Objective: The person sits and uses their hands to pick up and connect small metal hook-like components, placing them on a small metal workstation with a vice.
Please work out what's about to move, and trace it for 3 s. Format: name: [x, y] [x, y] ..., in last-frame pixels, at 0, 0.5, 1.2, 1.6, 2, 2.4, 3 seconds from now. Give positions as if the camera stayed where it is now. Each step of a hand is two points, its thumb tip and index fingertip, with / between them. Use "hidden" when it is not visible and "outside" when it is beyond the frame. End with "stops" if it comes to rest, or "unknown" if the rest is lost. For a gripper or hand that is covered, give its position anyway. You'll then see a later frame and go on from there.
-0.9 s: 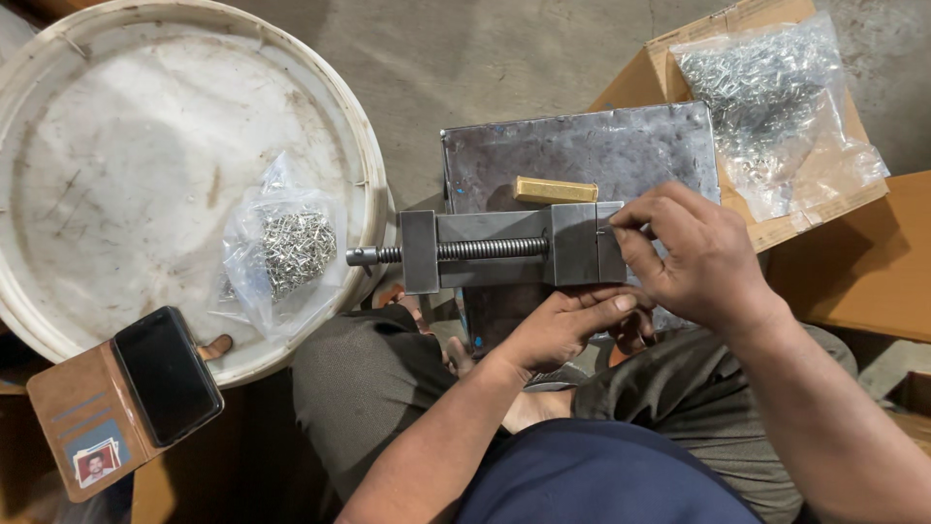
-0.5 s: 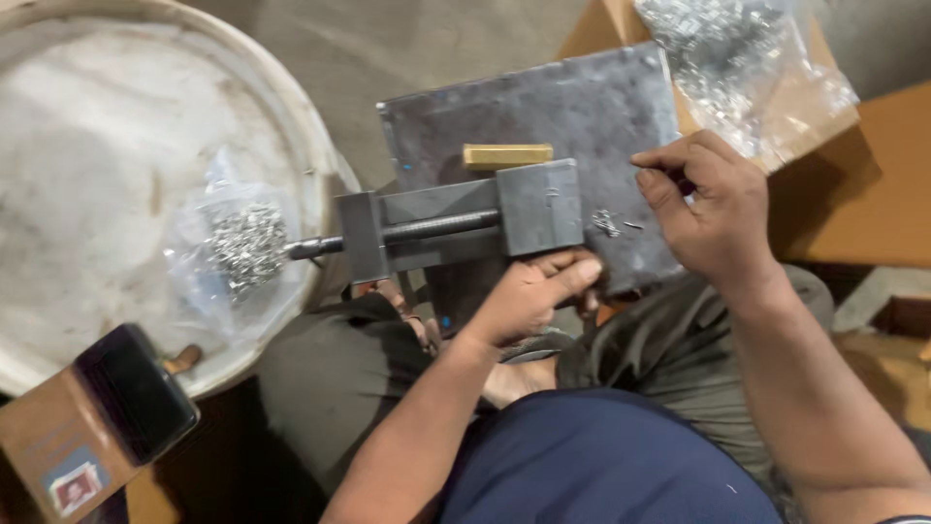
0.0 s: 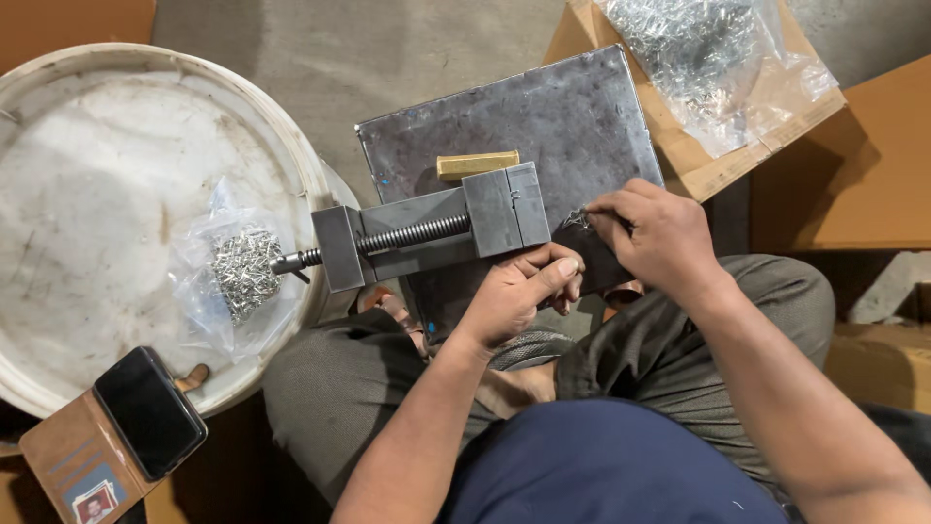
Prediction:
small metal hook: [583, 214] [604, 230] [572, 196] [519, 170] [519, 180] [506, 187] [506, 187]
left hand: [567, 264]/[579, 275] [592, 257]/[594, 239] [573, 246]/[589, 266] [579, 246]/[593, 256] [576, 250]/[588, 253] [560, 256]/[570, 277] [572, 266]/[573, 262]
right hand: [595, 216]/[596, 206] [617, 240]/[613, 242] [575, 206]/[581, 196] [525, 178]/[529, 165] [527, 184]/[523, 170] [603, 220]/[604, 206] [582, 223]/[592, 214]

